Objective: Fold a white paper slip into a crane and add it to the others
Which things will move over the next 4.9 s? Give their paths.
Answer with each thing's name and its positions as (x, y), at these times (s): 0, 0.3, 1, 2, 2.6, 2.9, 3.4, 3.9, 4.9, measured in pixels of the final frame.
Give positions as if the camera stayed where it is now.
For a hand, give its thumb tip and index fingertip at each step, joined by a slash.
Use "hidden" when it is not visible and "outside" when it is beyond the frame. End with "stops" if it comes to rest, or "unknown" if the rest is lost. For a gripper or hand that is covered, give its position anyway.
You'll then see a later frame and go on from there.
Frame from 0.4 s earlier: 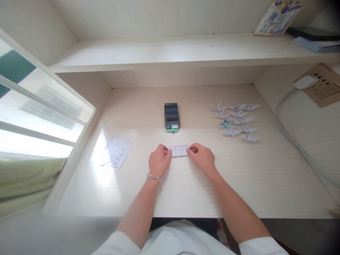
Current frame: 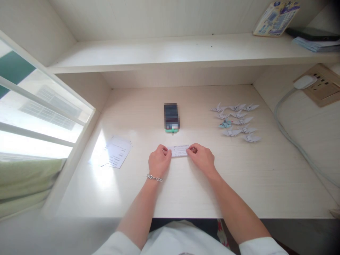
left hand: (169, 151)/(168, 152) (169, 151)/(168, 152) (169, 151)/(169, 151) (170, 151)/(170, 149) (170, 152)/(170, 150) (170, 151)/(170, 149) (170, 151)/(169, 149) (170, 150)/(169, 147) (173, 163)/(178, 155)
right hand: (190, 150)/(189, 150) (190, 150)/(190, 150) (189, 150)/(184, 149) (189, 150)/(184, 147) (189, 150)/(185, 148) (189, 150)/(185, 147) (189, 150)/(185, 148) (189, 150)/(185, 148) (176, 165)/(174, 154)

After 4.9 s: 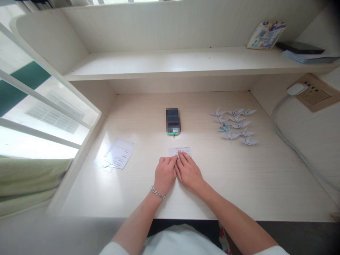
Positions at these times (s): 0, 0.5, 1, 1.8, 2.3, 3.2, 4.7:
white printed paper slip: (180, 152) (179, 152) (179, 151) (179, 152) (179, 152) (180, 150) (182, 162)
left hand: (175, 165)/(179, 157) (179, 167)/(180, 158) (179, 169)/(179, 159) (177, 169)/(178, 160) (177, 170)/(178, 160) (175, 160)/(176, 163) (176, 154)/(176, 157)
right hand: (177, 167)/(176, 157) (186, 169)/(188, 154) (177, 173)/(178, 158) (182, 171)/(183, 158) (177, 172)/(177, 159) (184, 163)/(177, 160) (195, 155)/(194, 157)

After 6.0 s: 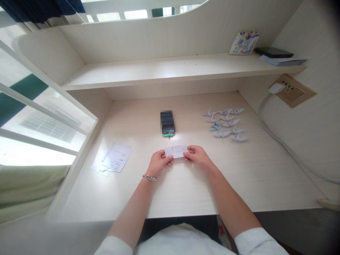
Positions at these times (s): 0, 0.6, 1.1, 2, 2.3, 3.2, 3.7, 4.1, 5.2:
left hand: (174, 157)/(173, 155) (171, 154)/(171, 154) (171, 153)/(172, 156) (172, 156)/(172, 153) (172, 154)/(169, 146) (174, 150)/(175, 149) stops

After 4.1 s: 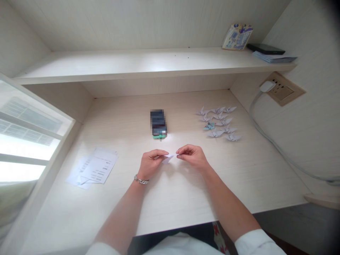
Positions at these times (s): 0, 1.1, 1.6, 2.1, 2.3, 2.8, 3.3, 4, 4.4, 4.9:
white printed paper slip: (169, 158) (171, 153) (170, 162) (165, 161) (166, 157) (165, 162) (167, 164) (166, 164) (165, 167) (167, 169)
left hand: (166, 157)/(167, 155) (166, 157)/(168, 155) (168, 159)/(168, 160) (168, 154)/(169, 154) (167, 152)/(168, 151) (167, 156)/(168, 153) (168, 157)/(169, 155) (168, 158)/(170, 156) (166, 159)/(168, 157) (168, 162)/(172, 161)
right hand: (178, 157)/(180, 154) (176, 158)/(176, 156) (178, 155)/(176, 152) (172, 156)/(174, 156) (174, 153)/(173, 153) (175, 158)/(171, 154) (175, 156)/(173, 154) (175, 158)/(171, 153) (175, 160)/(171, 156) (173, 160)/(169, 159)

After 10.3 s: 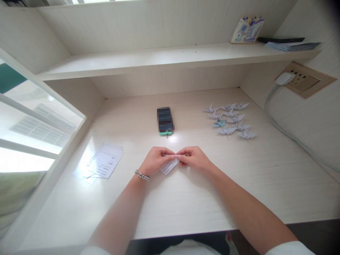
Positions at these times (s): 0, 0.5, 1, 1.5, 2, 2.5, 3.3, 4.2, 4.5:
white printed paper slip: (170, 165) (170, 164) (170, 162) (172, 162) (173, 164) (168, 160) (173, 165) (174, 162) (164, 155)
left hand: (176, 156)/(176, 158) (174, 155)/(174, 158) (170, 149)/(167, 157) (173, 153)/(173, 157) (175, 155)/(176, 159) (169, 152)/(169, 155) (175, 156)/(175, 160) (174, 154)/(173, 157) (162, 147)/(162, 149)
right hand: (177, 157)/(176, 158) (177, 156)/(177, 157) (179, 155)/(178, 156) (178, 155)/(178, 158) (179, 156)/(179, 161) (186, 151)/(186, 156) (181, 157)/(180, 161) (184, 159)/(181, 162) (188, 153)/(185, 155)

